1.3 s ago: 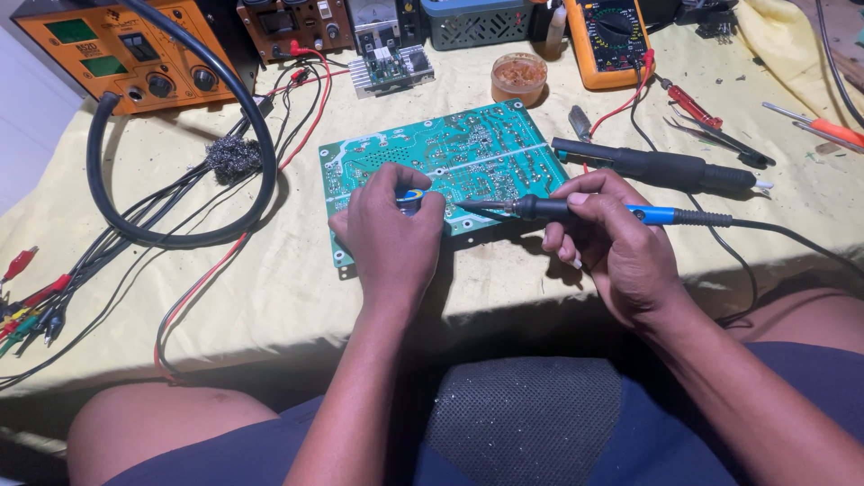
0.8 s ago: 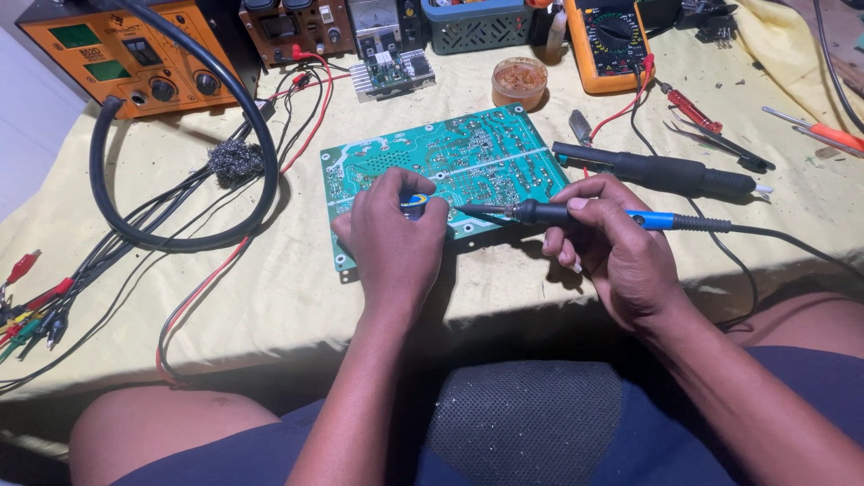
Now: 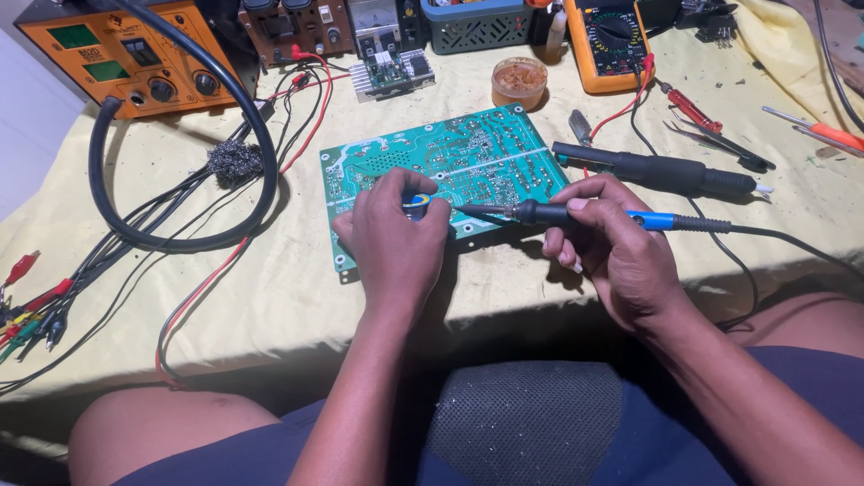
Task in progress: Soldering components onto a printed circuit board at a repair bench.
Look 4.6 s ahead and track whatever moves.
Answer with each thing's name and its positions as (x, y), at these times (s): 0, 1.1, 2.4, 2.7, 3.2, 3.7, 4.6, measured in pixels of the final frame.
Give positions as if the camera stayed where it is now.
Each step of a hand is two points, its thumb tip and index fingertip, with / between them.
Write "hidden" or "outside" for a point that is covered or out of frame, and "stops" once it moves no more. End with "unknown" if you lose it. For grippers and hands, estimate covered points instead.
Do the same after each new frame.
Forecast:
blue and black soldering iron: (594, 217) (594, 217) (582, 203) (585, 195) (598, 236) stops
blue and yellow solder wire spool: (416, 204) (401, 197) (468, 239) (443, 235) (410, 216) (418, 216) (420, 216)
left hand: (434, 206)/(435, 199) (420, 192)/(424, 192) (499, 228)/(485, 232) (473, 225)/(464, 233) (425, 212)/(420, 213) (432, 217)/(425, 215) (436, 215)/(428, 217)
right hand: (576, 204)/(558, 204) (576, 206)/(561, 202) (518, 230)/(543, 174) (539, 200)/(540, 162) (583, 206)/(543, 218) stops

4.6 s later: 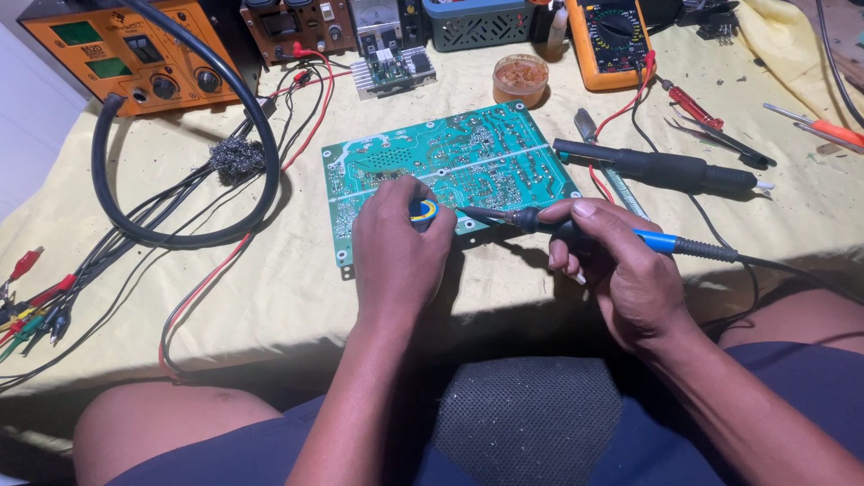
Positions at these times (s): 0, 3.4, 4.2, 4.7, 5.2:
blue and black soldering iron: (597, 232) outside outside stops
blue and yellow solder wire spool: (423, 212) (303, 229) (300, 234) (294, 232) (512, 287)
left hand: (439, 211)/(430, 213) (318, 198)/(329, 213) (317, 206)/(324, 224) (311, 202)/(316, 221) (523, 269)/(523, 249)
right hand: (581, 205)/(543, 216) outside (781, 184)/(775, 209) unknown

